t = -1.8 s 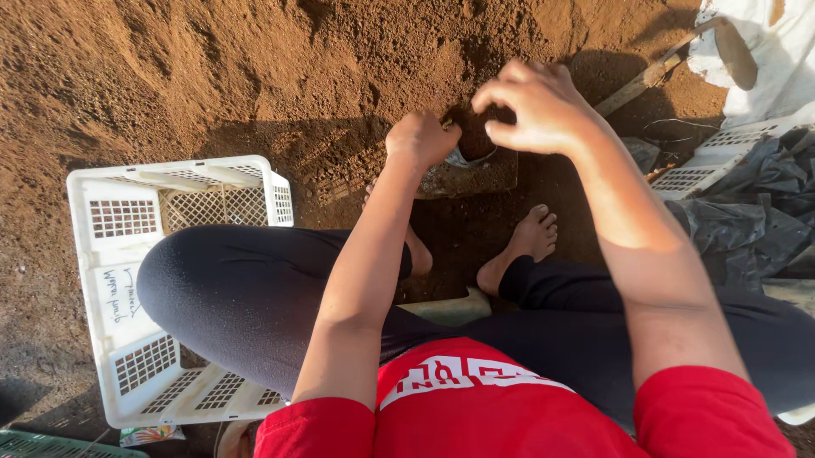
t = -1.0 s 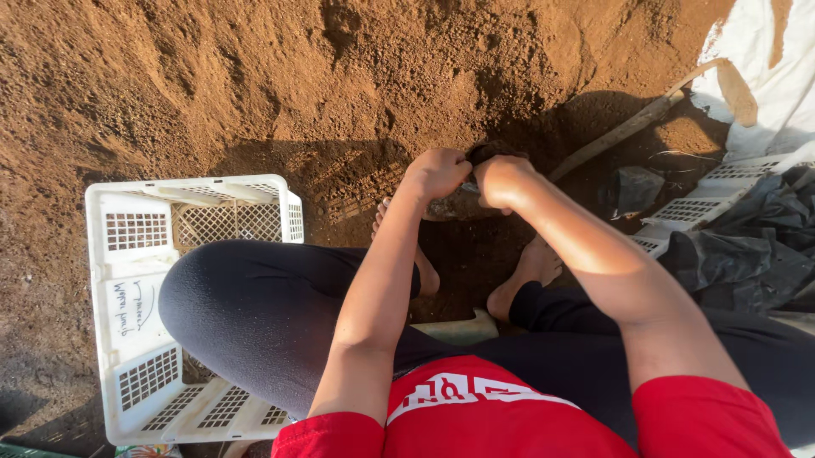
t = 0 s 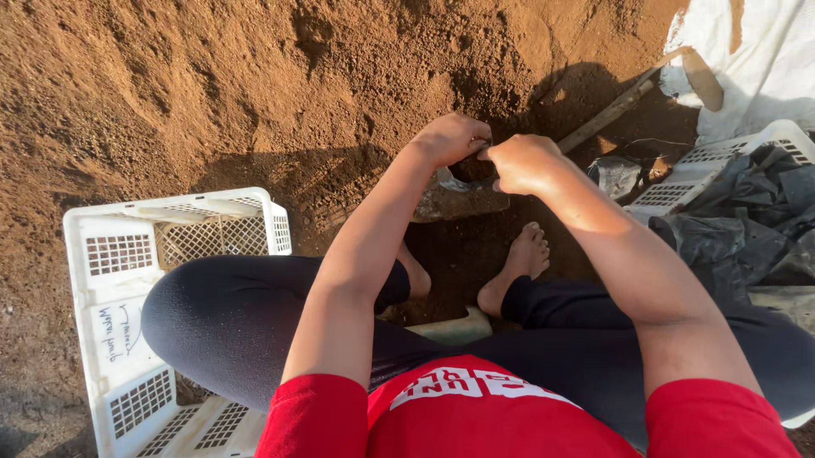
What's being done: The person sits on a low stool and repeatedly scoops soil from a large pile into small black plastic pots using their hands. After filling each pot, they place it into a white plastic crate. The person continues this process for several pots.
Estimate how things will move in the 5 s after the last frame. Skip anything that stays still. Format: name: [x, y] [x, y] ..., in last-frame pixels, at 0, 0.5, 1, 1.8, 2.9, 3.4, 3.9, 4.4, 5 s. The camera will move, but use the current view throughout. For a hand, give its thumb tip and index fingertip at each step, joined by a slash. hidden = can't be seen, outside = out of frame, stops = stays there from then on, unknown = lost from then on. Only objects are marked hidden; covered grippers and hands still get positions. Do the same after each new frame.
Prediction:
small black plastic pot: [471, 170] [469, 158] [466, 153] [456, 154] [455, 167] [443, 161] [449, 155] [453, 157] [374, 89]
left hand: [481, 145]/[485, 138] [458, 144]/[438, 136] [440, 138]/[433, 153] [436, 133]/[426, 154] [445, 169]/[438, 150] [424, 151]/[412, 143] [435, 154]/[426, 149] [430, 145]/[425, 145] [344, 74]/[333, 92]
right hand: [499, 191]/[483, 161] [487, 149]/[504, 159] [486, 142]/[496, 162] [477, 135]/[489, 147] [491, 84]/[479, 104] [456, 149]/[467, 164] [474, 146]/[480, 148] [479, 143]/[485, 150] [387, 58]/[405, 68]

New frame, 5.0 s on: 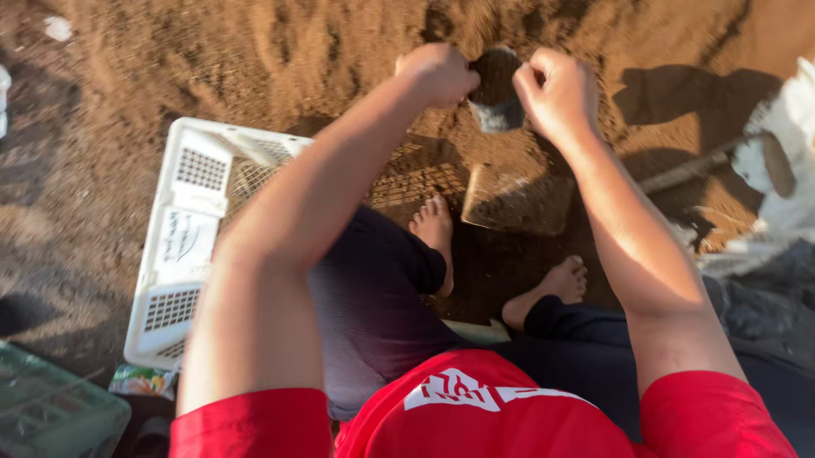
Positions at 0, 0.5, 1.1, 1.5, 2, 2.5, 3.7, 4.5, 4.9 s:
small black plastic pot: [497, 92] [153, 187] [232, 194] [238, 192] [224, 193] [208, 230] [74, 456] stops
white plastic crate: [223, 242] [223, 242] [223, 242] [222, 270] [178, 251] [161, 277] [173, 226] [125, 315] [150, 286]
left hand: [472, 75]/[453, 88] [236, 169]/[234, 173] [280, 191]/[279, 194] [279, 181]/[264, 182] [267, 182]/[268, 184] [249, 216]/[250, 217] [185, 297]/[148, 306] [175, 404]/[162, 392] [206, 362]/[193, 351]
right hand: [519, 70]/[528, 82] [283, 151]/[293, 157] [317, 177]/[323, 182] [294, 165]/[294, 153] [283, 165]/[295, 168] [271, 207]/[282, 207] [281, 214]/[284, 204] [248, 229]/[233, 219] [274, 209]/[258, 197]

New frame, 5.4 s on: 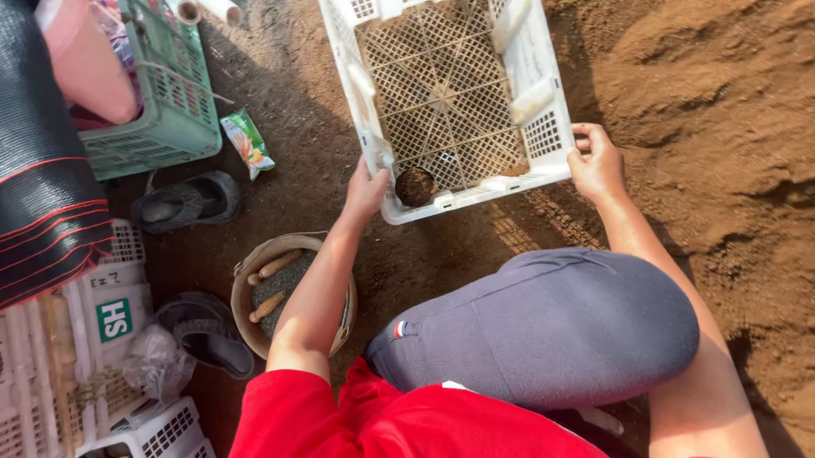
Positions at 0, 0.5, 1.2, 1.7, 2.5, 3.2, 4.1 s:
white plastic crate: [442, 89] [500, 101] stops
left hand: [383, 171]/[376, 148] outside outside outside outside outside outside
right hand: [570, 151]/[573, 127] outside outside outside outside outside outside

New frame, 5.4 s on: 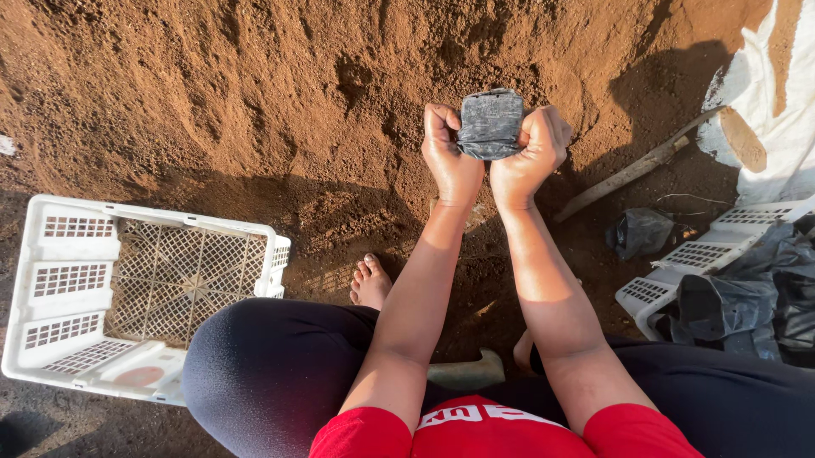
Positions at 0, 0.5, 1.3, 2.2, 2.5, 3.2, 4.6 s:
small black plastic pot: [490, 125] [486, 135] [471, 152] [496, 94] [474, 119] [454, 159] [490, 97]
left hand: [476, 127]/[456, 128] [463, 141]/[464, 118] [450, 139]/[471, 135] [477, 107]/[483, 72] [458, 132]/[475, 94] [449, 159]/[459, 138] [448, 99]/[464, 67]
right hand: [507, 122]/[524, 143] [503, 138]/[517, 130] [544, 107]/[518, 112] [516, 47]/[517, 45] [478, 129]/[490, 115] [461, 125]/[450, 131] [488, 89]/[496, 89]

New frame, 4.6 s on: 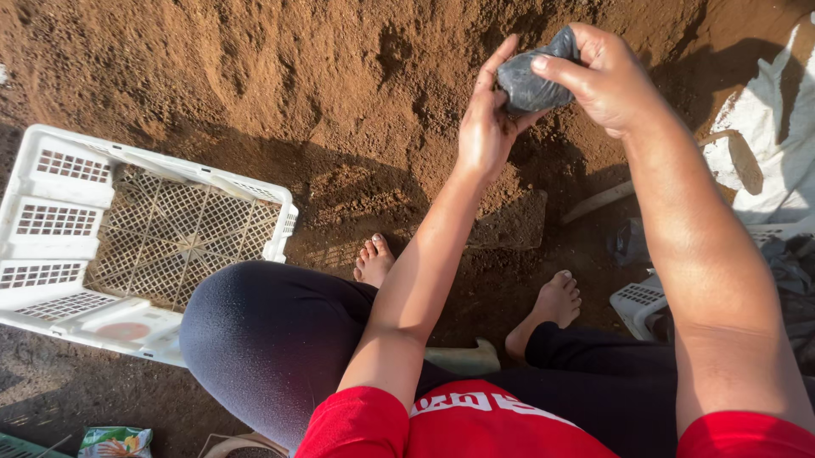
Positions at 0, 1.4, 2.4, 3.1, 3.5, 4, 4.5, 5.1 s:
small black plastic pot: [537, 76] [552, 99] hidden [505, 164] [496, 162] [492, 161] [486, 165] [492, 169]
left hand: [494, 72]/[514, 42] [469, 74]/[536, 66] [452, 80]/[447, 82] [505, 153]/[505, 146] [482, 149]/[481, 147] [484, 159]/[493, 147] [473, 167]/[491, 142] [477, 176]/[499, 148]
right hand: [537, 67]/[545, 69] [561, 90]/[559, 93] [488, 171]/[509, 169] [584, 105]/[547, 105] [560, 77]/[539, 87] [511, 168]/[504, 150] [513, 194]/[518, 188] [502, 208]/[510, 204]

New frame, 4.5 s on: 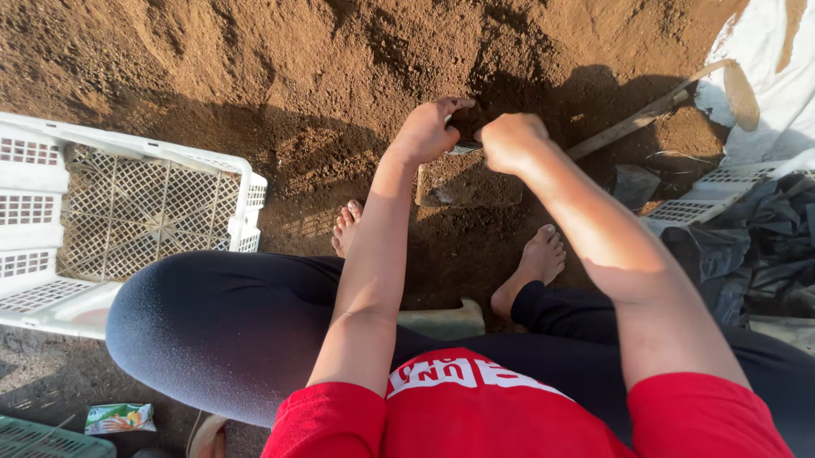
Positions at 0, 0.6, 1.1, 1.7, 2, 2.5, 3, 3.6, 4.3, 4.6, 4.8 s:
small black plastic pot: [466, 131] [473, 135] [471, 134] [473, 147] [474, 142] [489, 137] [483, 132] [477, 149] [478, 148] [476, 142] [474, 143]
left hand: [452, 135]/[470, 105] [457, 145]/[479, 111] [463, 143]/[480, 111] [489, 125]/[496, 119] [472, 127]/[471, 113] [469, 117]/[462, 124] [464, 121]/[455, 134] [469, 118]/[456, 134] [467, 146]/[487, 138] [468, 127]/[482, 107] [461, 130]/[475, 110]
right hand: [498, 160]/[503, 154] [486, 177]/[495, 171] [492, 166]/[503, 155] [505, 166]/[499, 149] [497, 132]/[518, 139] [520, 121]/[521, 143] [510, 122]/[521, 144] [507, 122]/[511, 139] [547, 58]/[521, 63] [550, 60]/[528, 77] [543, 63]/[526, 88]

